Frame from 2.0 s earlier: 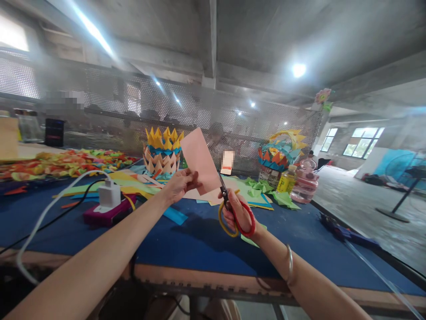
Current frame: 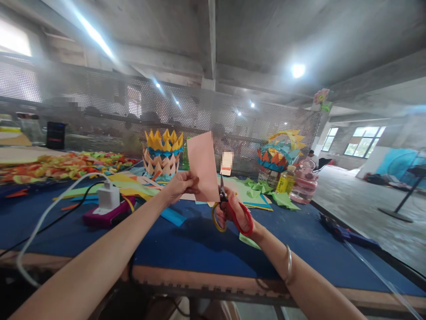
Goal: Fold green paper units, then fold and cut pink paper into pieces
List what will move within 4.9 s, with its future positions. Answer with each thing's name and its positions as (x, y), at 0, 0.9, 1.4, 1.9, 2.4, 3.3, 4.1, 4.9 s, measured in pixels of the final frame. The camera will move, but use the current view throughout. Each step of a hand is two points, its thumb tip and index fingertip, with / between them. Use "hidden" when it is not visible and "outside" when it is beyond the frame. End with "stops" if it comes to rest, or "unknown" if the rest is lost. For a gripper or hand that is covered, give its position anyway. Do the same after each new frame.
pink paper sheet: (203, 167) (207, 175) (206, 175) (201, 179) (200, 180) (199, 183) (202, 181) (203, 181)
left hand: (205, 181)/(196, 180) (207, 188)/(199, 186) (205, 188)/(199, 187) (191, 174)/(189, 170) unknown
right hand: (231, 192)/(216, 191) (230, 192)/(217, 193) (216, 206)/(223, 214) (215, 209)/(224, 219) (223, 198)/(218, 221) (221, 200)/(220, 220) (225, 196)/(223, 217) (223, 194)/(226, 218)

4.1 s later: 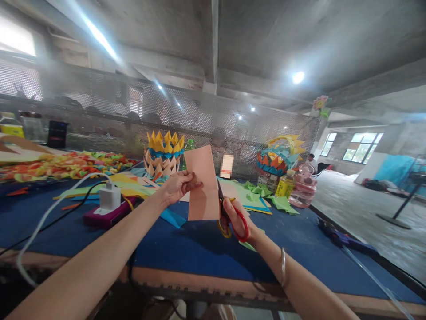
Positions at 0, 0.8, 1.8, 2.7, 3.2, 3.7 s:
pink paper sheet: (203, 183) (204, 183) (206, 189) stops
left hand: (195, 176)/(192, 174) (195, 177)/(192, 176) (198, 183)/(195, 182) stops
right hand: (225, 198)/(223, 219) (224, 197)/(226, 220) (224, 198)/(219, 206) (224, 196)/(224, 208) (215, 204)/(221, 219) (222, 197)/(219, 213)

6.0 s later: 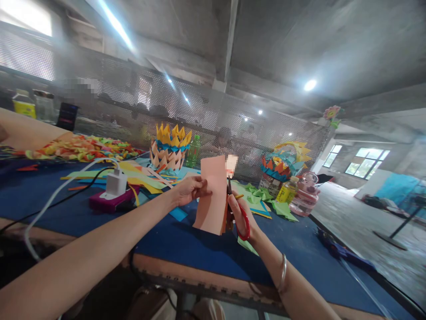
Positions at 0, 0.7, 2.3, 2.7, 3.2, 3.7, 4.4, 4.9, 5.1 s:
pink paper sheet: (213, 194) (213, 194) (209, 198) (209, 198) (206, 200) (209, 205) stops
left hand: (207, 185)/(205, 181) (208, 184)/(206, 182) (207, 175)/(202, 174) (204, 176)/(204, 175) (203, 180)/(203, 178) (208, 184)/(204, 181) stops
right hand: (228, 196)/(224, 203) (231, 193)/(231, 213) (231, 194)/(223, 214) (233, 193)/(221, 213) (238, 189)/(226, 216) (234, 190)/(215, 209) (234, 191)/(231, 217) (231, 194)/(231, 215) unknown

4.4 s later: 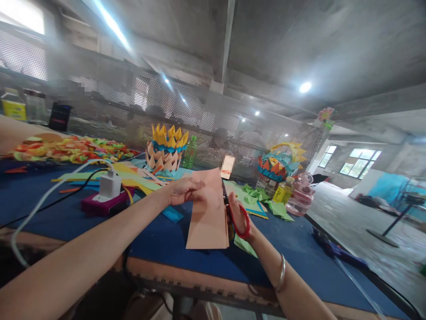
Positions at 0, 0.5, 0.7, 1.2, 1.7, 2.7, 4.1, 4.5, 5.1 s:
pink paper sheet: (208, 207) (208, 206) (208, 207) (209, 193) (209, 180) (214, 192) hidden (196, 169) (201, 172)
red and yellow handled scissors: (230, 210) (230, 207) (230, 207) (229, 207) (237, 197) (239, 201) (226, 210) stops
left hand: (207, 186)/(201, 185) (206, 186)/(203, 186) (205, 187)/(203, 187) (207, 174)/(205, 174) (204, 187)/(216, 179) (203, 173)/(206, 199) unknown

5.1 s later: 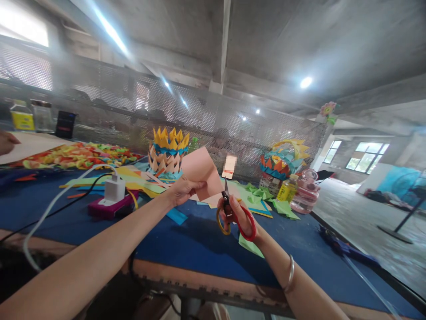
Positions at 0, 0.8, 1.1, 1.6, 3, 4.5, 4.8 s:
pink paper sheet: (202, 173) (199, 169) (204, 173) (205, 177) hidden (205, 189) (199, 187)
right hand: (231, 195)/(219, 208) (232, 196)/(220, 207) (237, 195)/(219, 211) (231, 196)/(221, 213) (236, 195)/(220, 213) (222, 203)/(226, 210) (219, 206)/(225, 214)

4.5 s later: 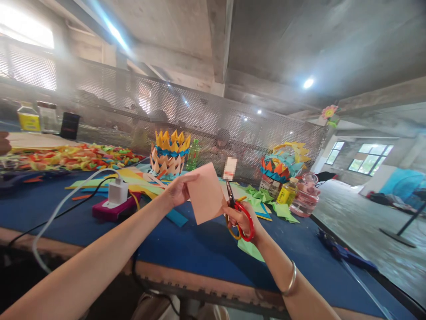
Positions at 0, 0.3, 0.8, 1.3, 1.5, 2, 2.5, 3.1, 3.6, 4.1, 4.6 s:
pink paper sheet: (206, 193) (200, 190) (200, 191) (200, 191) (201, 191) (206, 185) (197, 178) (198, 177) (198, 176) (198, 178) (198, 180)
left hand: (201, 178)/(203, 176) (193, 172)/(194, 166) (193, 174)/(195, 172) (192, 175)/(192, 172) (190, 175)/(193, 172) (210, 192)/(210, 185) (203, 183)/(201, 176) stops
right hand: (222, 207)/(226, 214) (219, 209)/(224, 218) (220, 209)/(225, 217) (220, 206)/(224, 214) (220, 206)/(226, 216) (224, 201)/(229, 212) (224, 200)/(227, 205) (220, 205)/(225, 212) (219, 207)/(226, 214) stops

